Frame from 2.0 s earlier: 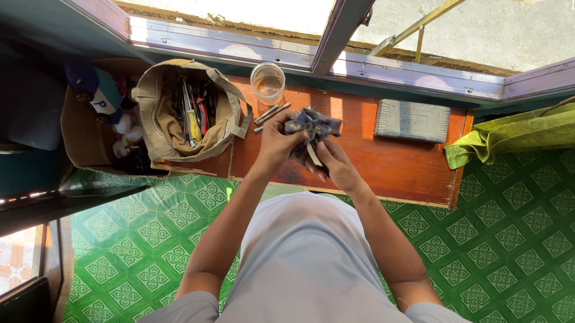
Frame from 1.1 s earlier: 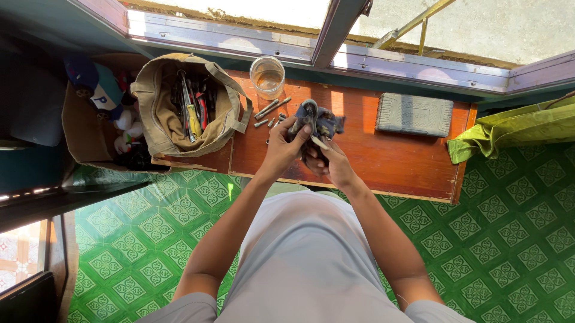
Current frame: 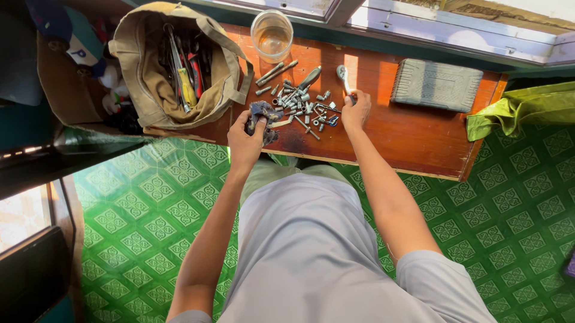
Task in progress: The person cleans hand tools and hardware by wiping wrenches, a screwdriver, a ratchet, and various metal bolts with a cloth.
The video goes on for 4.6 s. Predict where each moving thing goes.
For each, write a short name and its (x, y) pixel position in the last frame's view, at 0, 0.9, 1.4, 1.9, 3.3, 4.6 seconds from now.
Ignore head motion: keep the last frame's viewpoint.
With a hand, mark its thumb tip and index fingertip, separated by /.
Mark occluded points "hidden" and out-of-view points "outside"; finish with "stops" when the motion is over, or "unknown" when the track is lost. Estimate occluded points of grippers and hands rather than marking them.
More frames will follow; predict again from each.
dark blue-grey cloth rag: (264, 118) (274, 119) (272, 121) (280, 111) (295, 126) (282, 131)
large dark hex key: (328, 109) (328, 109) (326, 110) (318, 112) (312, 104) (321, 72)
left hand: (264, 118)/(261, 113) (273, 120)/(271, 115) (272, 123)/(270, 119) (267, 110)/(273, 107) (300, 113)/(304, 113) (281, 104)/(288, 108)
right hand: (347, 98)/(351, 93) (336, 115)/(337, 113) (337, 113)/(339, 112) (323, 113)/(322, 112) (323, 107)/(316, 91) (343, 68)/(338, 65)

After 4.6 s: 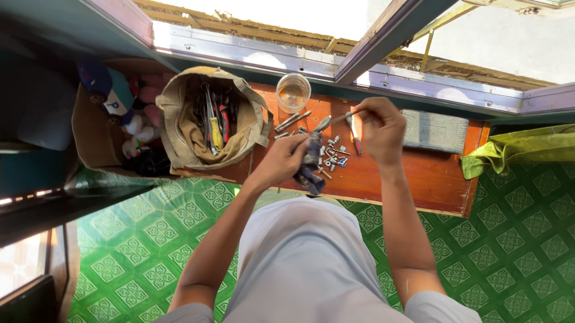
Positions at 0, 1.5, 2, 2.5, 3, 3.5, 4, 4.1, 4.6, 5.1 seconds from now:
dark blue-grey cloth rag: (311, 164) (294, 156) (285, 143) (288, 133) (284, 138) (282, 158) stops
large dark hex key: (340, 118) (289, 136) (278, 142) (293, 140) (312, 128) (304, 126) (289, 129) (287, 128) (297, 117) (319, 96)
left hand: (309, 142)/(314, 146) (273, 140)/(281, 134) (265, 133)/(263, 132) (261, 127)/(267, 122) (273, 140)/(275, 131) (276, 131)/(282, 121) (279, 129)/(279, 124) (282, 133)/(281, 128) (295, 124)/(293, 109) (301, 99)/(286, 51)
right hand: (357, 114)/(354, 113) (299, 140)/(297, 135) (278, 155)/(278, 146) (296, 145)/(298, 139) (305, 140)/(303, 128) (299, 139)/(297, 127) (292, 135)/(297, 128) (296, 133)/(305, 117) (309, 117)/(309, 113) (335, 98)/(335, 96)

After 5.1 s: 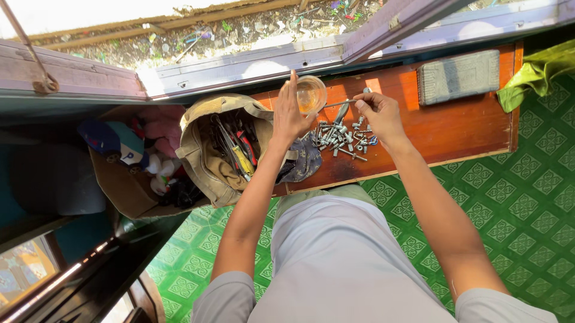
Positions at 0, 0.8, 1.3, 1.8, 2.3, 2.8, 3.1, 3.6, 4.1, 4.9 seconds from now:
dark blue-grey cloth rag: (304, 160) (304, 160) (304, 160) (304, 160) (304, 160) (304, 160) (301, 142) (297, 144) (305, 147) (310, 154)
large dark hex key: (338, 104) (312, 107) (308, 100) stops
left hand: (319, 113)/(290, 71) (316, 114)/(281, 75) (316, 115)/(280, 79) (319, 122)/(287, 87) (331, 138)/(327, 138) (338, 153)/(337, 144) (335, 164)/(332, 154) (327, 176)/(320, 165) (334, 172)/(330, 168) (327, 171)/(322, 166)
right hand: (357, 104)/(355, 100) (318, 100)/(317, 98) (320, 100)/(320, 98) (355, 93)/(356, 86) (409, 107)/(400, 122) (391, 139)/(395, 131) (375, 150)/(380, 142) (371, 153)/(376, 146) (370, 152)/(376, 147) (370, 144)/(373, 144)

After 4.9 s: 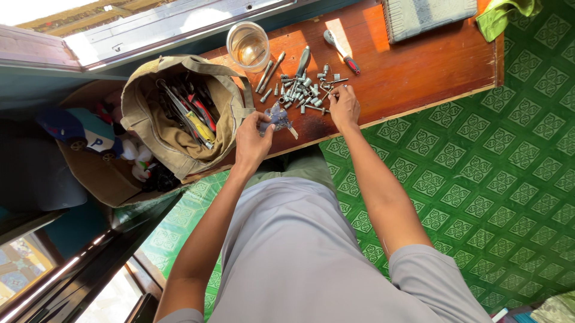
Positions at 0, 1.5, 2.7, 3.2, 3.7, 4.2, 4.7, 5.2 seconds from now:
dark blue-grey cloth rag: (277, 118) (294, 84) (293, 69) (306, 62) (301, 111) (276, 97) (291, 117) (283, 113)
thin metal hex key: (329, 93) (290, 121) (323, 108) (315, 108) (297, 112) (279, 131) (277, 120) (313, 84)
left hand: (273, 125)/(266, 120) (291, 115)/(285, 114) (320, 115)/(313, 102) (309, 110)/(305, 102) (291, 134)/(286, 126) (258, 137)/(264, 128) (265, 135)/(265, 132) (263, 138)/(263, 132)
right hand: (331, 96)/(334, 95) (296, 132)/(293, 134) (323, 115)/(318, 122) (322, 111)/(318, 111) (302, 113)/(298, 107) (290, 120)/(286, 117) (280, 113)/(279, 111) (329, 74)/(327, 70)

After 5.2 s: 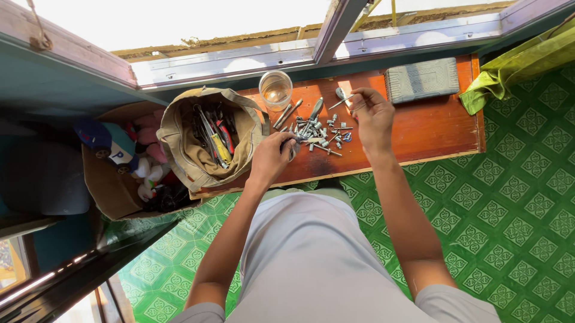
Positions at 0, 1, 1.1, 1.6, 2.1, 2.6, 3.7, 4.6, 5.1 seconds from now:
thin metal hex key: (341, 102) (327, 106) (326, 108) (320, 115) (325, 117) (328, 116) (325, 95) (294, 100) (279, 99)
left hand: (293, 141)/(293, 137) (322, 117)/(320, 107) (317, 116)/(316, 108) (314, 121)/(311, 116) (291, 123)/(293, 128) (290, 124)/(294, 128) (285, 97)/(286, 97) (285, 103)/(275, 89) (285, 106)/(276, 92)
right hand: (354, 96)/(352, 94) (343, 104)/(337, 100) (352, 101)/(341, 110) (326, 115)/(323, 108) (333, 110)/(328, 109) (326, 113)/(319, 106) (336, 70)/(318, 64) (299, 76)/(297, 79) (280, 79)/(277, 79)

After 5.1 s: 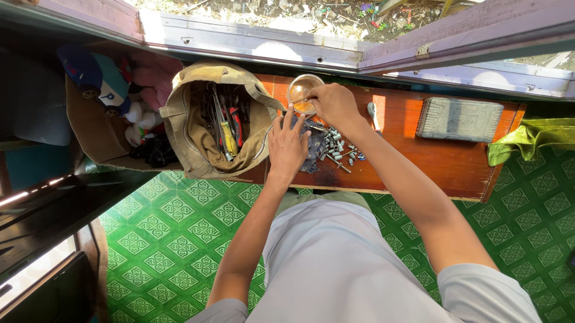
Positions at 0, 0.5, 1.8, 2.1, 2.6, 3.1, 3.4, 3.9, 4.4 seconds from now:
dark blue-grey cloth rag: (311, 149) (311, 149) (311, 149) (311, 149) (311, 149) (311, 149) (311, 149) (302, 147) (302, 171)
thin metal hex key: (302, 100) (308, 91) (300, 85) stops
small metal hex key: hidden hidden hidden (376, 150) (376, 150) (376, 161) (373, 171) (359, 179) (347, 190)
left hand: (308, 134)/(302, 115) (310, 139)/(303, 120) (345, 166)/(344, 158) (350, 166)/(349, 159) (350, 165)/(348, 155) (332, 156)/(328, 145) (315, 151)/(313, 139) (312, 141)/(312, 136) (299, 158)/(299, 148)
right hand: (311, 100)/(307, 97) (315, 97)/(314, 91) (384, 161)/(386, 155) (383, 149)/(384, 145) (381, 146)/(381, 147) (380, 164)/(381, 161) (378, 173)/(374, 171) (360, 184)/(356, 183) (347, 194)/(342, 192)

